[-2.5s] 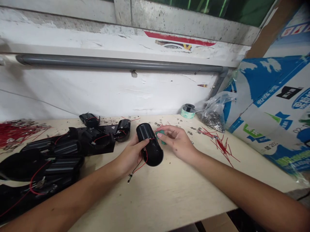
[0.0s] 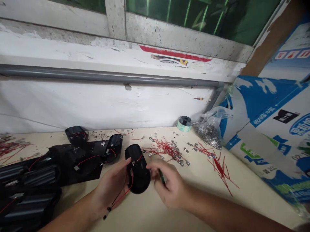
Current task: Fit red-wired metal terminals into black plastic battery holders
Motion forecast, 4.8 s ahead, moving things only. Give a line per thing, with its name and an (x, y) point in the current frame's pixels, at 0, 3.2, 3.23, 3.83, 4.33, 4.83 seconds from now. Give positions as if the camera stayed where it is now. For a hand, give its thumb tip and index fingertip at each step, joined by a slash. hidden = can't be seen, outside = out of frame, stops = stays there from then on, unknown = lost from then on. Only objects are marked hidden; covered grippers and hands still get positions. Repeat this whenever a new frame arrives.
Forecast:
black plastic battery holder: (113, 148) (139, 151) (141, 152) (142, 168) (140, 181) (137, 181)
small green-handled tool: (162, 177) hidden hidden (160, 164) (159, 160) (157, 156)
left hand: (135, 158)/(144, 159) (129, 171)/(135, 166) (132, 174)/(138, 169) (136, 159)/(138, 153) (142, 162)/(144, 164) (142, 159)/(143, 166)
right hand: (157, 182)/(147, 169) outside outside (149, 158)/(156, 159) (144, 166)/(147, 171) (151, 160)/(152, 150)

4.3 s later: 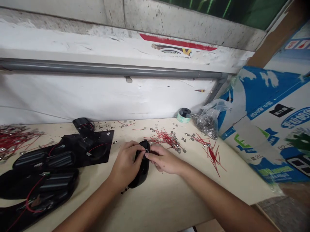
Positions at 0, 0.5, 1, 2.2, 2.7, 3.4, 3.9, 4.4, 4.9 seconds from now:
black plastic battery holder: (141, 165) (139, 165) (140, 168) (141, 172) (140, 173) (140, 170) (143, 170) (150, 175) (150, 175)
small green-handled tool: (158, 149) (157, 145) (157, 140) (150, 148) (149, 150) (157, 144) hidden hidden hidden
left hand: (143, 150)/(145, 151) (143, 148)/(144, 154) (146, 151)/(147, 156) (147, 154)/(148, 159) (147, 154)/(148, 159) (146, 153)/(147, 158) (144, 151)/(145, 150) (140, 158)/(152, 153) (139, 158)/(150, 153)
right hand: (145, 154)/(148, 158) (151, 149)/(152, 140) (159, 140)/(152, 137) (148, 150)/(145, 146) (148, 153)/(149, 157) (154, 145)/(150, 141) (145, 149)/(149, 155) (148, 152)/(152, 155) (148, 152)/(152, 157)

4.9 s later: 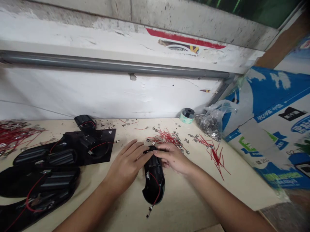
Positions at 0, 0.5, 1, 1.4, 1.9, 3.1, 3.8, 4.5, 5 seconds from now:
black plastic battery holder: (154, 175) (155, 174) (153, 163) (153, 162) (153, 165) (153, 168) (152, 169) (153, 160) (151, 160)
left hand: (142, 157)/(153, 153) (143, 158)/(152, 154) (144, 156)/(150, 155) (146, 157)/(153, 157) (151, 156)/(153, 159) (150, 159)/(154, 164) (147, 162)/(154, 168) (151, 156)/(154, 149) (152, 154)/(153, 147)
right hand: (152, 152)/(155, 157) (153, 152)/(157, 158) (156, 144)/(161, 152) (156, 143)/(162, 151) (156, 145)/(160, 153) (155, 148)/(155, 150) (154, 149)/(153, 152) (155, 145)/(155, 140) (149, 154)/(152, 150)

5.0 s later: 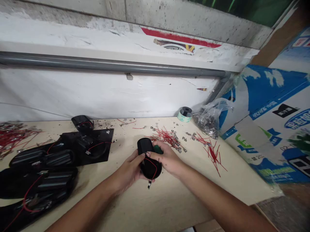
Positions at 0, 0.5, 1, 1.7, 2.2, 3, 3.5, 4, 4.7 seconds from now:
black plastic battery holder: (149, 159) (147, 159) (157, 142) (155, 145) (150, 149) (150, 153) (149, 158) (151, 153) (148, 151)
left hand: (149, 153)/(151, 147) (150, 152)/(150, 148) (147, 158)/(146, 151) (133, 148)/(137, 145) (147, 157)/(152, 152) (143, 150)/(146, 147) (145, 153)/(151, 154) (148, 160)/(156, 156) (142, 153)/(143, 153)
right hand: (147, 153)/(149, 149) (151, 146)/(149, 148) (162, 135)/(161, 138) (161, 136)/(165, 142) (154, 144)/(154, 147) (156, 143)/(157, 147) (154, 145)/(156, 148) (155, 142)/(155, 147) (152, 145)/(150, 150)

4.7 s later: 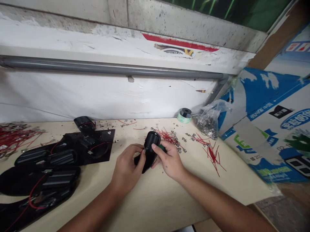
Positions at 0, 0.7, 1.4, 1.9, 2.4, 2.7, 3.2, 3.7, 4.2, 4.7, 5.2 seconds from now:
black plastic battery holder: (149, 151) (148, 154) (148, 164) (148, 164) (148, 163) (147, 164) (148, 160) (149, 158) (151, 152) (153, 150) (151, 163)
left hand: (142, 152)/(144, 153) (142, 155)/(149, 150) (143, 156)/(148, 160) (143, 155)/(149, 161) (142, 157)/(149, 161) (143, 158)/(149, 162) (144, 155)/(148, 156) (144, 154)/(150, 155) (149, 160)/(154, 154) (149, 161)/(157, 149) (150, 152)/(155, 148)
right hand: (152, 145)/(151, 150) (151, 146)/(151, 150) (150, 150)/(150, 155) (151, 150)/(153, 151) (151, 150)/(153, 151) (150, 151)/(152, 153) (151, 148)/(155, 152) (152, 146)/(157, 152) (155, 144)/(156, 147) (157, 142)/(158, 145) (154, 149)/(152, 149)

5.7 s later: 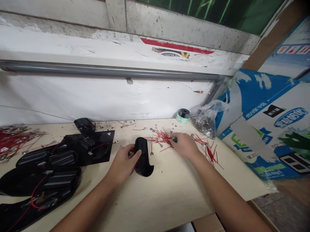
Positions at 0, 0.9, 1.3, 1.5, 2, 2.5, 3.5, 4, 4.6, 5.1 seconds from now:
small green-handled tool: (175, 139) (179, 133) (173, 136) (169, 138) (160, 144) (157, 150) (153, 149) (152, 149) (159, 144) (157, 147)
red wire with metal terminal: hidden (169, 133) (147, 149) (145, 149) (142, 149) (146, 148) (146, 154) (145, 154) (146, 148) (143, 151)
left hand: (142, 150)/(142, 151) (141, 152)/(136, 140) (145, 147)/(151, 154) (146, 150)/(147, 150) (143, 149)/(147, 155) (145, 154)/(153, 148) (147, 154)/(148, 160) (147, 156)/(149, 161) (145, 151)/(139, 141) (146, 151)/(146, 152)
right hand: (173, 139)/(171, 138) (173, 129)/(170, 129) (152, 159)/(142, 158) (148, 162)/(139, 162) (156, 142)/(154, 142) (149, 148)/(147, 153) (150, 149)/(150, 153) (149, 151)/(149, 156) (154, 143)/(151, 147) (152, 145)/(148, 147)

